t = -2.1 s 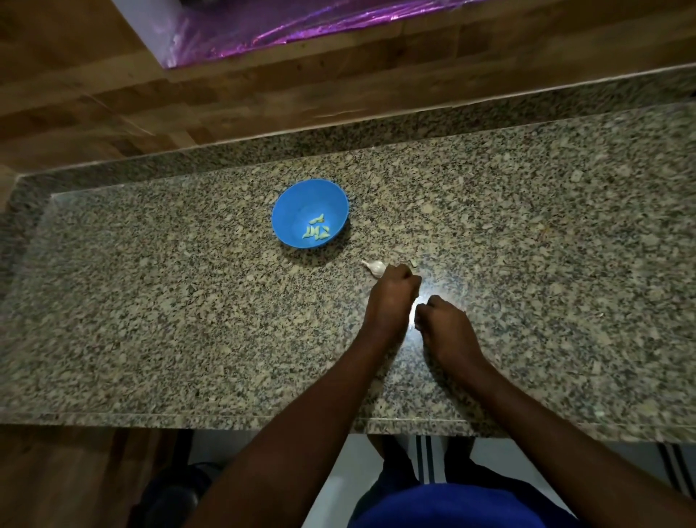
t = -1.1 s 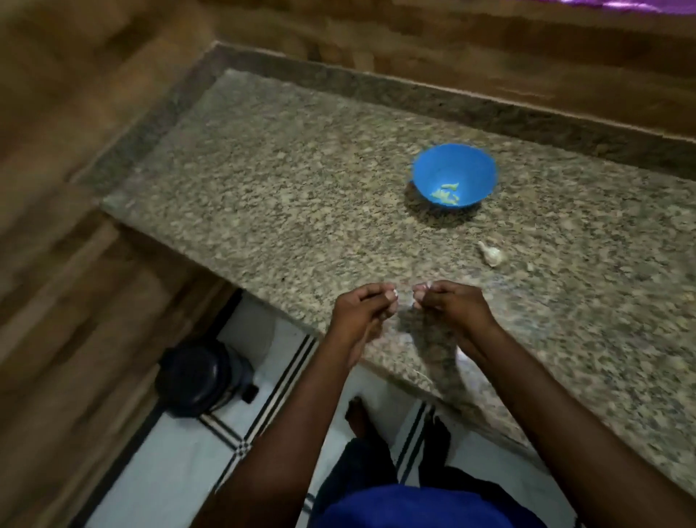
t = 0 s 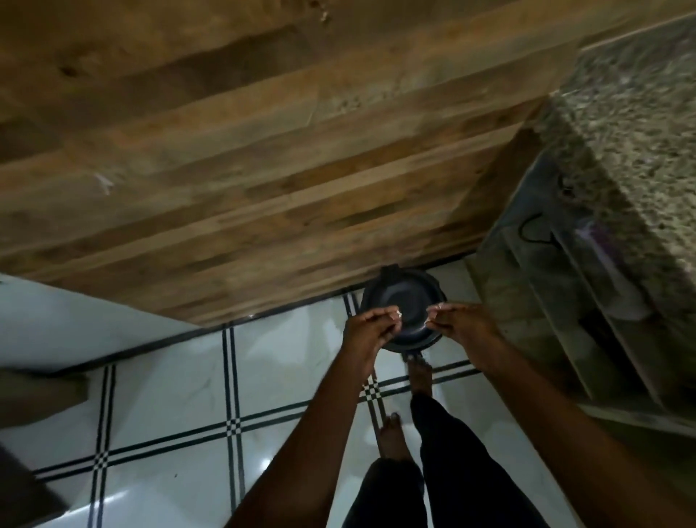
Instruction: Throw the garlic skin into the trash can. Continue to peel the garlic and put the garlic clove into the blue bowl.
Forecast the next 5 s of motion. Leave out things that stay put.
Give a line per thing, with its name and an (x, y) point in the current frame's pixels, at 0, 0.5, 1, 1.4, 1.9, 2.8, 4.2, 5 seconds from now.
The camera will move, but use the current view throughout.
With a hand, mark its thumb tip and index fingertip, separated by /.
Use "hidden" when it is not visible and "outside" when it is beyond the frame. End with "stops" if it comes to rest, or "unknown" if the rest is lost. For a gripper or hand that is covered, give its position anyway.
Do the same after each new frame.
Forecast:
left hand: (398, 320)/(399, 313) (389, 317)/(396, 312) (403, 297)/(407, 304) (415, 306)/(411, 307) (403, 294)/(404, 293) outside outside outside
right hand: (434, 319)/(432, 311) (407, 308)/(411, 310) (431, 291)/(414, 302) (423, 291)/(412, 297) (428, 289)/(420, 293) outside outside outside

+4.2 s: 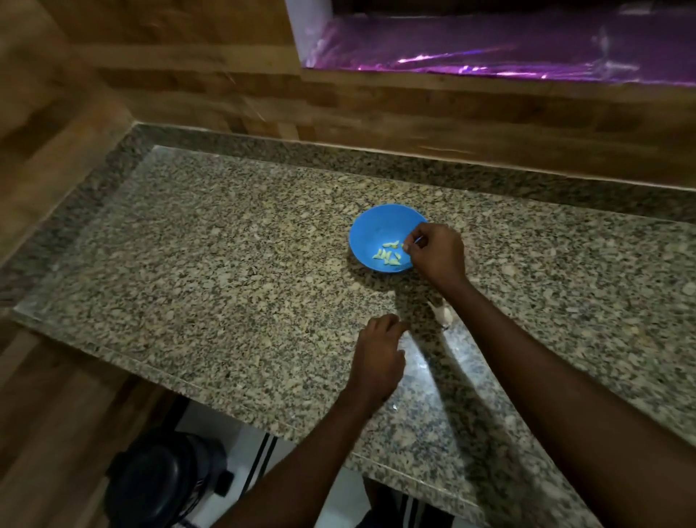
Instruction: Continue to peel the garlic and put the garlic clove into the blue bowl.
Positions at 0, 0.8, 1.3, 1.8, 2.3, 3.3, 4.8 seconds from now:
white garlic bulb: (443, 315) (445, 318) (457, 333) (491, 332) (504, 328) (492, 350) (437, 325)
small garlic clove: (407, 245) (395, 256) hidden hidden hidden hidden hidden
left hand: (399, 355)/(406, 326) (400, 353)/(405, 322) (445, 336)/(448, 326) (481, 336)/(487, 318) (491, 331)/(494, 314) (488, 351)/(487, 334) (455, 381)/(460, 348)
right hand: (408, 247)/(408, 250) (442, 328)/(449, 319) (452, 348)/(460, 336) (501, 342)/(504, 337) (514, 330)/(512, 332) (495, 355)/(482, 344) (495, 368)/(495, 369)

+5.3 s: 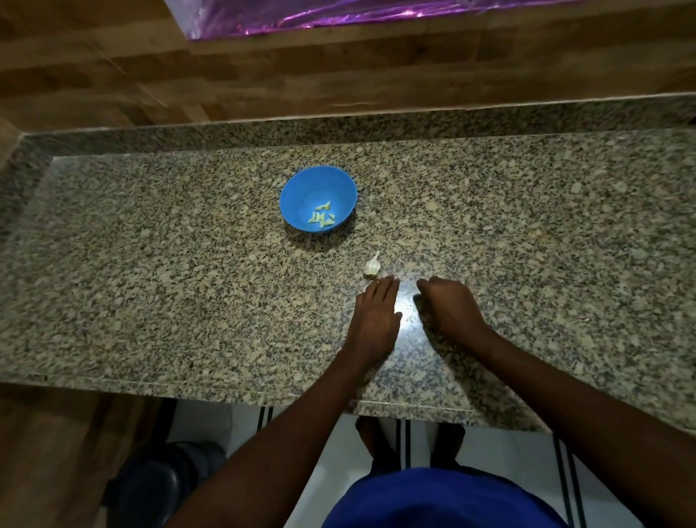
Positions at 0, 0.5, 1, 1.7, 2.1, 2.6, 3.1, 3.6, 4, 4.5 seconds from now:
left hand: (399, 311)/(394, 278) (399, 313)/(393, 278) (399, 312)/(393, 278) (400, 313)/(399, 284) (428, 291)/(428, 290) (430, 286)/(428, 281) (426, 290)/(427, 288) (425, 311)/(416, 298) (419, 287)/(422, 305) (415, 319)/(416, 302)
right hand: (424, 299)/(431, 301) (434, 294)/(430, 297) (431, 295)/(436, 301) (433, 296)/(436, 301) (438, 296)/(435, 301) (440, 281)/(449, 301) (439, 287)/(446, 302) (428, 291)/(435, 317) (437, 306)/(438, 308) (435, 292)/(439, 302)

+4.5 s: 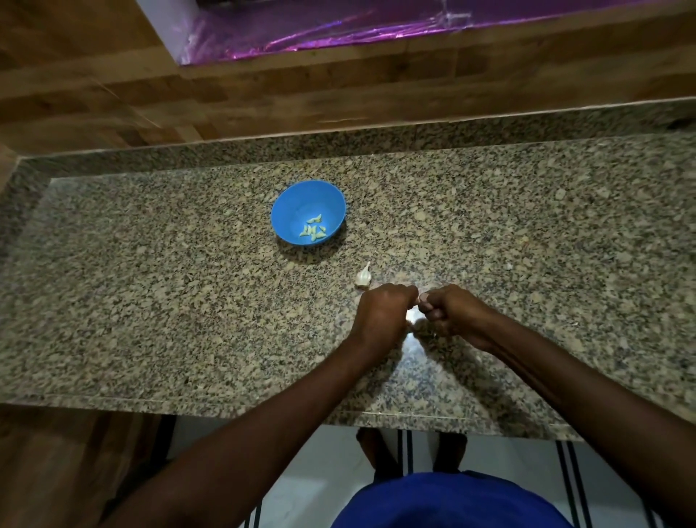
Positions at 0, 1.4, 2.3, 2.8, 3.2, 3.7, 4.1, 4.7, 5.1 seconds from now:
small garlic clove: (420, 297) (410, 314) (417, 306) (406, 300) (407, 302) (409, 300) (412, 298) (411, 295) (401, 290)
left hand: (405, 328)/(405, 311) (392, 315)/(399, 309) (407, 307)/(408, 304) (399, 301)/(402, 299) (398, 303)/(404, 296) (399, 301)/(399, 301) (405, 307)/(402, 302) (401, 296)/(402, 302) (396, 285)/(398, 296)
right hand: (424, 301)/(427, 311) (422, 311)/(418, 324) (422, 308)/(430, 326) (429, 321)/(426, 332) (421, 308)/(420, 312) (412, 298)/(416, 300) (418, 299)/(421, 300) (420, 298)/(424, 302) (442, 297)/(436, 303)

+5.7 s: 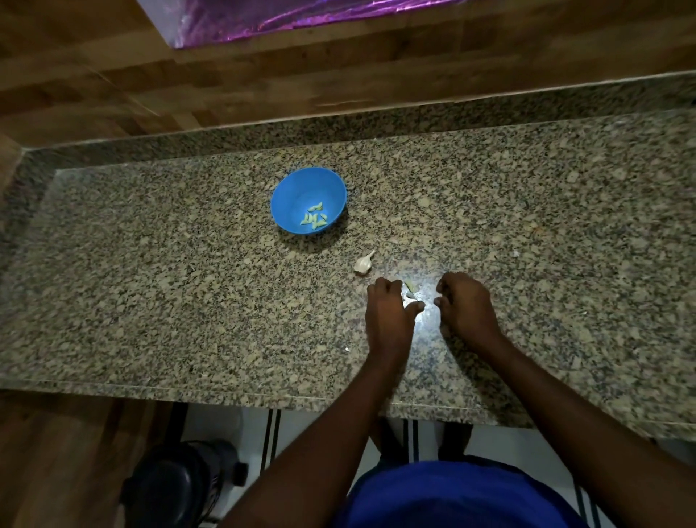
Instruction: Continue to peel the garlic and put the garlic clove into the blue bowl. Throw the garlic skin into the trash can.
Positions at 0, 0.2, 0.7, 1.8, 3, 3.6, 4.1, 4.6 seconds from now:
bits of garlic skin: (411, 297) hidden hidden (306, 364) outside hidden hidden hidden
left hand: (424, 302)/(403, 294) (409, 299)/(401, 294) (369, 327)/(383, 324) (308, 364)/(307, 358) outside (160, 500)/(160, 506) (146, 509)/(156, 508) outside
right hand: (438, 302)/(443, 293) (426, 299)/(431, 292) (431, 302)/(425, 303) (354, 357)/(355, 364) outside (162, 489)/(176, 471) (168, 483)/(166, 489) (74, 517)/(71, 524)

